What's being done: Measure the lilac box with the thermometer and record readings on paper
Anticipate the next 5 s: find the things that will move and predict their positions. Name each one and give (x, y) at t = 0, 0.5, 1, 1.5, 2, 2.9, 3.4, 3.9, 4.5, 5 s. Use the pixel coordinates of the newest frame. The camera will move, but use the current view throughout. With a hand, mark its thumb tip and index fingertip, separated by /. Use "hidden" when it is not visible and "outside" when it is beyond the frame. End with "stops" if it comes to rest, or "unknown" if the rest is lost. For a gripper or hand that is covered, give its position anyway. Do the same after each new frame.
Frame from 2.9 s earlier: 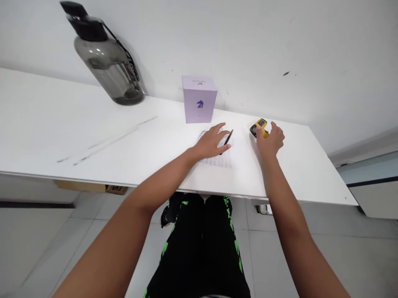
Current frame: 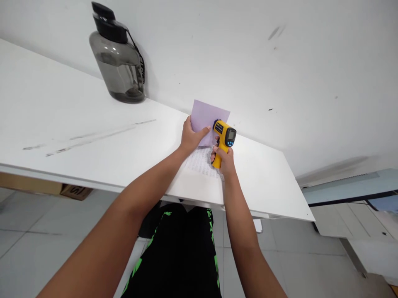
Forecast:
lilac box: hidden (210, 123) (205, 123) (205, 119) (200, 116) (204, 120) (208, 121) (208, 123) (204, 123) (199, 116)
yellow infrared thermometer: (223, 140) (225, 140) (222, 143) (214, 141) (210, 138) (216, 140) (221, 139) (222, 140) (237, 137) (262, 143)
right hand: (214, 147)/(217, 138) (216, 149)/(218, 139) (213, 150)/(213, 142) (211, 154)/(214, 147) (208, 153)/(210, 144) (208, 149)/(211, 143) (209, 147)/(211, 144) (210, 150)/(211, 144) (228, 143)/(236, 139) (250, 144)/(254, 146)

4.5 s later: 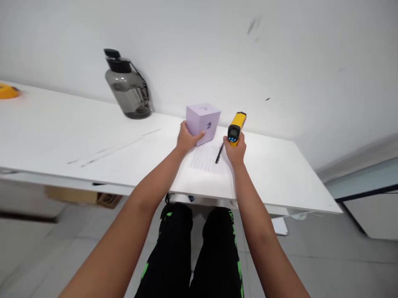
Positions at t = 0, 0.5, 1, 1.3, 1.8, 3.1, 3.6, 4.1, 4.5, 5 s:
lilac box: (203, 123) (199, 117) (194, 115) stops
yellow infrared thermometer: (236, 130) (265, 133) stops
black pen: (220, 153) (220, 153) (220, 153) (220, 153) (220, 152) (243, 143) stops
left hand: (207, 133)/(191, 121) (205, 132)/(186, 119) (201, 130)/(181, 116) stops
right hand: (227, 137)/(235, 133) (252, 135)/(257, 138) (248, 137)/(255, 136) (261, 137)/(287, 130) (226, 150)/(222, 148) (228, 144)/(227, 154) stops

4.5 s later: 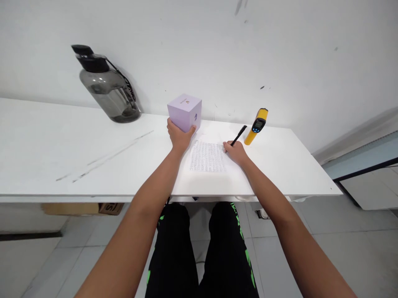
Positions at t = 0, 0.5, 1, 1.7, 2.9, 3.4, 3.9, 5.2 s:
black pen: (238, 136) (239, 137) (240, 137) (240, 135) (215, 146) stops
right hand: (224, 143)/(225, 152) (225, 142)/(225, 151) (226, 143)/(226, 151) (226, 143)/(228, 151) (265, 134)/(282, 124) (254, 130)/(273, 127) (244, 127)/(252, 115) (248, 130)/(262, 118)

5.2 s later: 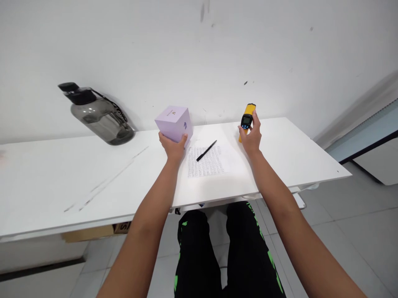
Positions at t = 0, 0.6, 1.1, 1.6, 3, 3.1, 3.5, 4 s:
lilac box: (175, 124) (174, 124) (174, 124) (173, 125) (191, 125) (191, 126) (191, 126) (184, 125)
yellow infrared thermometer: (247, 120) (244, 126) (241, 123) (237, 125) (218, 140) (218, 141) (219, 141) (218, 137)
left hand: (186, 136)/(161, 129) (186, 136)/(162, 129) (186, 136)/(162, 129) (186, 135)/(162, 130) (198, 137)/(176, 129) (198, 137)/(177, 129) (199, 138)/(176, 129) (190, 134)/(169, 128)
right hand: (240, 127)/(251, 113) (233, 132)/(241, 129) (233, 133)/(239, 126) (228, 136)/(233, 131) (212, 149)/(209, 143) (212, 149)/(209, 144) (212, 151)/(211, 145) (209, 149)/(215, 140)

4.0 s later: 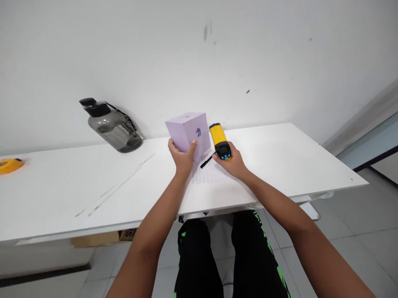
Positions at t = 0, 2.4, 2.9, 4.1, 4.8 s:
lilac box: (189, 133) (174, 132) (174, 132) (173, 133) (172, 135)
yellow infrared thermometer: (221, 144) (247, 129) (243, 129) (241, 142) (242, 139)
left hand: (194, 141)/(174, 136) (183, 143)/(159, 142) (182, 143)/(160, 141) (184, 143)/(157, 142) (202, 147)/(196, 139)
right hand: (213, 156)/(219, 148) (234, 137)/(237, 134) (231, 139)/(239, 138) (237, 149)/(244, 144) (241, 143)/(241, 137)

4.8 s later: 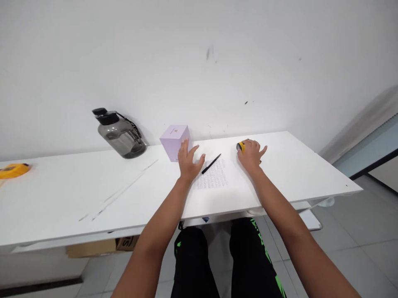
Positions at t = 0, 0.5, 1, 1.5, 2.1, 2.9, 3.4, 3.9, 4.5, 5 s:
black pen: (211, 164) (212, 160) (241, 160) (239, 155) (235, 156) (235, 156) (235, 155) (237, 155) (240, 157) (222, 166)
left hand: (203, 154)/(198, 147) (208, 163)/(207, 168) (212, 158)/(214, 158) (215, 163)/(212, 159) (214, 163)/(212, 159) (215, 164)/(214, 159) (215, 163)/(213, 157) (215, 163)/(213, 156) (207, 155)/(204, 147) (187, 150)/(162, 148)
right hand: (241, 150)/(240, 144) (229, 153)/(226, 149) (228, 149)/(230, 157) (224, 151)/(225, 162) (223, 157)/(227, 164) (222, 156)/(227, 164) (223, 154)/(228, 163) (224, 153)/(228, 163) (227, 150)/(227, 159) (229, 161)/(221, 153)

